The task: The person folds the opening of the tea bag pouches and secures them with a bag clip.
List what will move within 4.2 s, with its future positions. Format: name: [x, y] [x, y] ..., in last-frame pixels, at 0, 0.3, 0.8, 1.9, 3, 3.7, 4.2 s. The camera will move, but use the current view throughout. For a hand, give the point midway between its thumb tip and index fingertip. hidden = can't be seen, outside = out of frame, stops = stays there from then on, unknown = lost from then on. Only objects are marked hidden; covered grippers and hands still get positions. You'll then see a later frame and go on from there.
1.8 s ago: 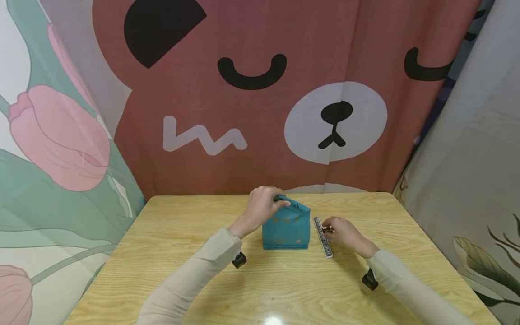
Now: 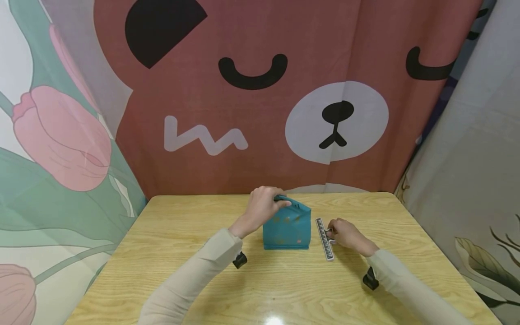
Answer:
long metal bag clip: [326, 238] [326, 238] [326, 237] [326, 233] [325, 228] [324, 225] [324, 223]
right hand: [330, 233] [330, 232] [330, 230] [329, 226] [329, 220] stops

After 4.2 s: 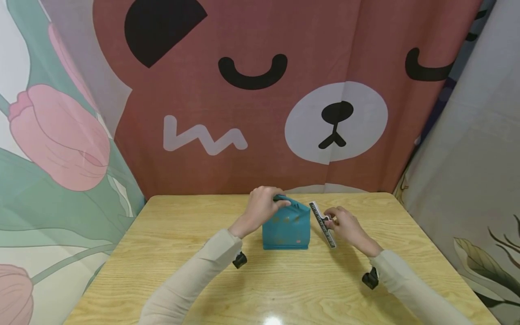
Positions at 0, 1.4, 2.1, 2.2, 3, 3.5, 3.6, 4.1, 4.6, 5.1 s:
long metal bag clip: [323, 223] [321, 219] [318, 211] [318, 211] [311, 209] [310, 208] [309, 208] [307, 207] [307, 208] [303, 206]
right hand: [327, 219] [329, 215] [328, 210] [328, 210] [321, 207] [318, 204] [318, 205] [315, 203] stops

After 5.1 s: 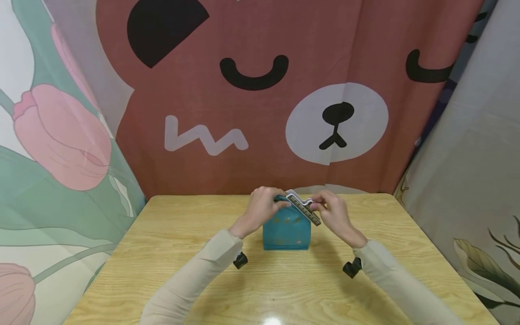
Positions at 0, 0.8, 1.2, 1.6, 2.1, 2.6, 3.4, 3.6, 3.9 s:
long metal bag clip: [304, 207] [302, 204] [301, 205] [301, 206] [299, 204] [296, 202] [294, 201] stops
left hand: [293, 202] [289, 199] [283, 198] [284, 200] [283, 200] [283, 199] [277, 198] stops
right hand: [313, 203] [309, 202] [310, 200] [311, 202] [310, 201] [308, 199] [305, 200] stops

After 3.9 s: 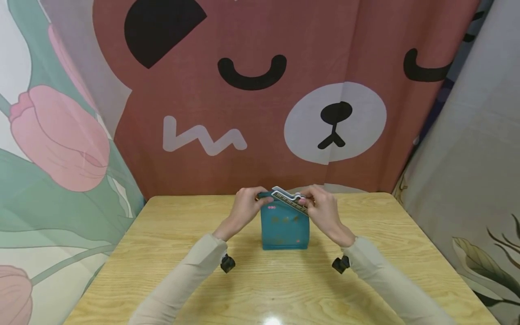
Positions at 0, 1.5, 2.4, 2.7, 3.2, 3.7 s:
left hand: [276, 198] [270, 200] [270, 200] [270, 200] [270, 200] [266, 205]

